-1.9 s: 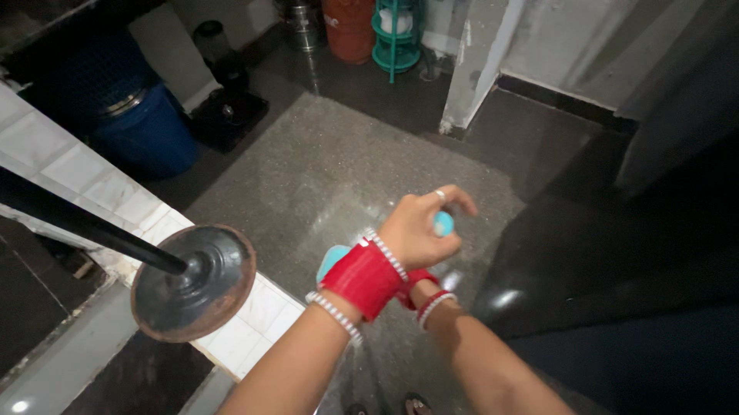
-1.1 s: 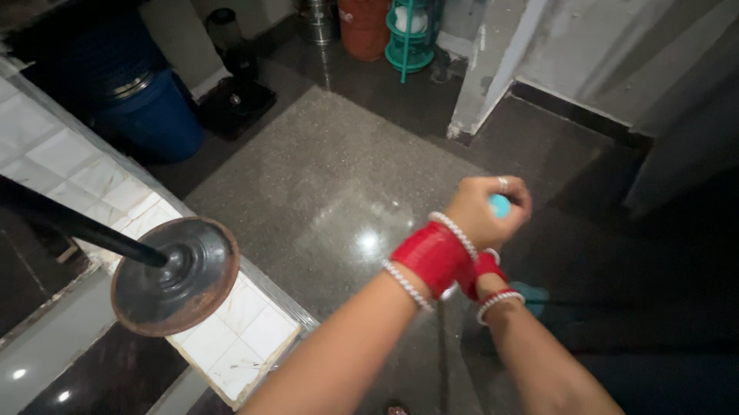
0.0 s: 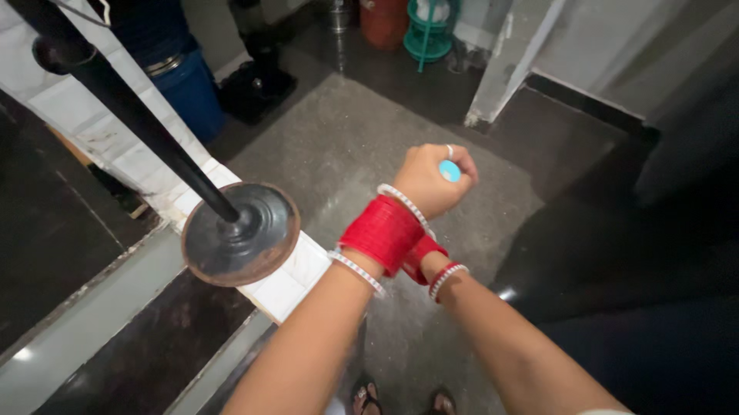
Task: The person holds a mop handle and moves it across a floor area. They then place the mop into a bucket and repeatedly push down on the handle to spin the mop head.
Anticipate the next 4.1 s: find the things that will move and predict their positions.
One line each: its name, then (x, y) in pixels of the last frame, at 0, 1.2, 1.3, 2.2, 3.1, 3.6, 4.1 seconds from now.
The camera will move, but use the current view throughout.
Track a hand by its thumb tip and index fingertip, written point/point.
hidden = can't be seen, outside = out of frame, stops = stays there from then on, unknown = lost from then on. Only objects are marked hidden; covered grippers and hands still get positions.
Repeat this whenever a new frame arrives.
turquoise spin mop with steel handle: (413, 219) (487, 307) (470, 310) (586, 368) outside outside (435, 384)
left hand: (468, 177)/(472, 179) (569, 309)/(575, 317) (546, 308)/(550, 316) outside outside outside outside
right hand: (382, 217)/(379, 210) (457, 288)/(458, 273) (438, 289)/(440, 273) (513, 328)/(509, 323) outside (504, 378)/(505, 367) (398, 352)/(401, 340)

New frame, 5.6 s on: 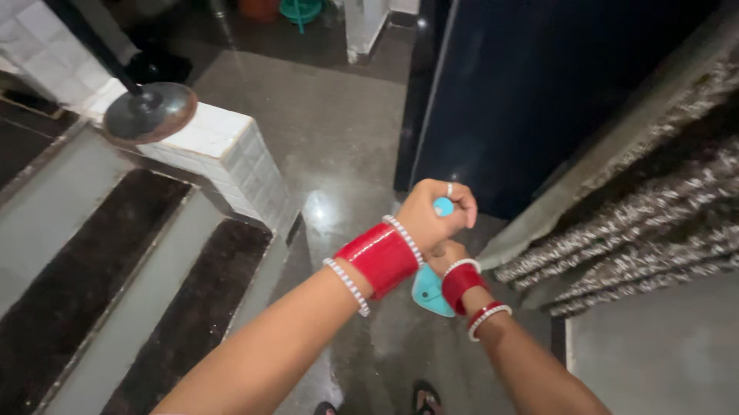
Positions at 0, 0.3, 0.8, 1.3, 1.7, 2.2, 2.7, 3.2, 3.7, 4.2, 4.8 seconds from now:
turquoise spin mop with steel handle: (439, 251) (348, 241) (295, 234) (279, 250) (234, 263) outside outside outside outside outside outside
left hand: (462, 222)/(464, 225) (338, 211)/(346, 215) (288, 217)/(295, 219) (265, 201)/(271, 205) (206, 201)/(212, 208) outside unknown
right hand: (422, 251)/(431, 253) (340, 242)/(343, 242) (309, 239)/(312, 235) (283, 268)/(288, 261) (231, 282)/(235, 274) (28, 395)/(41, 382) outside outside outside outside outside

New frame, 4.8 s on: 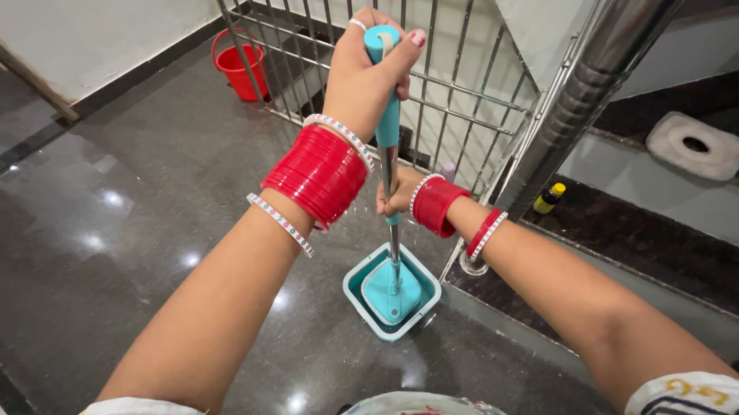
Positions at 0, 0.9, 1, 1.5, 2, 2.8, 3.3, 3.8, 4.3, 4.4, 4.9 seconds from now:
turquoise spin mop with steel handle: (390, 184) (394, 199) (392, 203) (376, 213) (340, 252) (274, 321) (269, 328) (257, 314) (274, 316) (302, 297) (383, 217)
left hand: (419, 37)/(398, 42) (433, 72)/(412, 76) (433, 84)/(412, 88) (384, 151)/(383, 155) (358, 227)/(355, 244) (307, 307)/(296, 316) (299, 308)/(274, 321) (275, 274)/(282, 289) (307, 282)/(304, 306) (323, 279)/(318, 296) (399, 302)/(402, 296)
right hand: (387, 215)/(381, 209) (392, 226)/(388, 221) (387, 227)/(383, 222) (366, 227)/(372, 216) (346, 278)/(343, 258) (366, 317)/(335, 296) (365, 330)/(351, 313) (371, 344)/(369, 329) (388, 355)/(392, 341) (380, 353)/(387, 324) (349, 177)/(360, 195)

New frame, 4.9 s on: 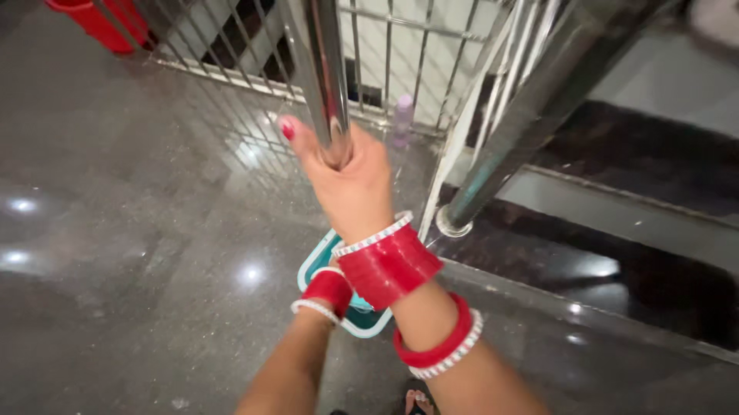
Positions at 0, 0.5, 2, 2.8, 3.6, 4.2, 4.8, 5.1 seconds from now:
turquoise spin mop with steel handle: (339, 167) (351, 169) (404, 157) (420, 120) (409, 136) (412, 169) (417, 180) (430, 135)
left hand: (368, 251)/(371, 245) (381, 102)/(375, 93) (445, 83)/(433, 90) (462, 85)/(436, 82) (445, 69)/(418, 81) (447, 112)/(424, 105) (455, 119)/(426, 118) (471, 47)/(437, 57)
right hand: (288, 128)/(307, 149) (335, 178)/(335, 179) (398, 86)/(396, 74) (435, 62)/(407, 62) (421, 40)/(410, 28) (406, 109)/(403, 95) (408, 121)/(406, 111) (439, 45)/(413, 52)

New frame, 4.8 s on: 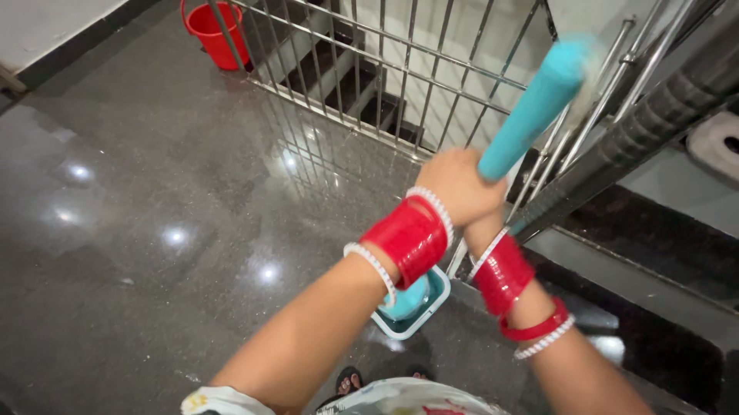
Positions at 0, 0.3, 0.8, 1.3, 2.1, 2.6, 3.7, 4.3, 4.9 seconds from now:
turquoise spin mop with steel handle: (464, 213) (484, 177) (495, 165) (499, 168) (473, 219) (481, 207) (480, 209) (477, 220) (464, 225)
left hand: (509, 168)/(484, 162) (534, 114)/(503, 115) (536, 107)/(513, 97) (536, 135)/(515, 129) (546, 180)/(519, 171) (559, 144)/(521, 154) (537, 161)/(525, 148) (522, 180)/(504, 165) (502, 194)/(496, 182)
right hand: (467, 162)/(467, 153) (507, 106)/(484, 108) (516, 95)/(506, 81) (537, 93)/(507, 99) (479, 174)/(474, 157) (519, 147)/(493, 136) (515, 146)/(487, 132) (461, 189)/(469, 173) (457, 189)/(453, 185)

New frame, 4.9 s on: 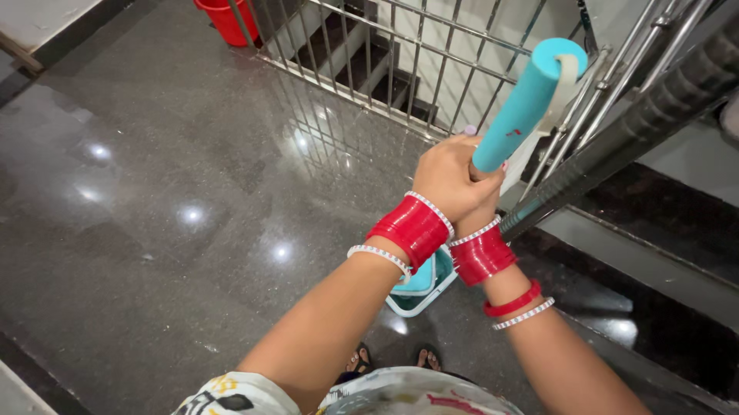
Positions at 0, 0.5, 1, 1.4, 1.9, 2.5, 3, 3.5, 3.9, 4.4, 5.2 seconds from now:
turquoise spin mop with steel handle: (462, 205) (478, 150) (452, 218) (484, 154) (511, 160) (473, 166) (492, 200) (474, 193) (472, 215) (474, 145) (472, 154)
left hand: (501, 171)/(495, 160) (586, 14)/(543, 17) (490, 185)/(482, 171) (552, 85)/(525, 83) (623, 79)/(598, 82) (542, 73)/(515, 87) (568, 139)/(543, 134) (554, 118)/(522, 119) (510, 197)/(505, 183) (575, 25)/(537, 33) (534, 96)/(506, 98)
right hand: (453, 169)/(449, 165) (547, 33)/(526, 10) (460, 183)/(461, 165) (525, 73)/(520, 54) (555, 61)/(541, 20) (494, 94)/(478, 89) (520, 133)/(517, 121) (490, 145)/(487, 130) (470, 184)/(473, 175) (490, 61)/(493, 48) (508, 72)/(497, 62)

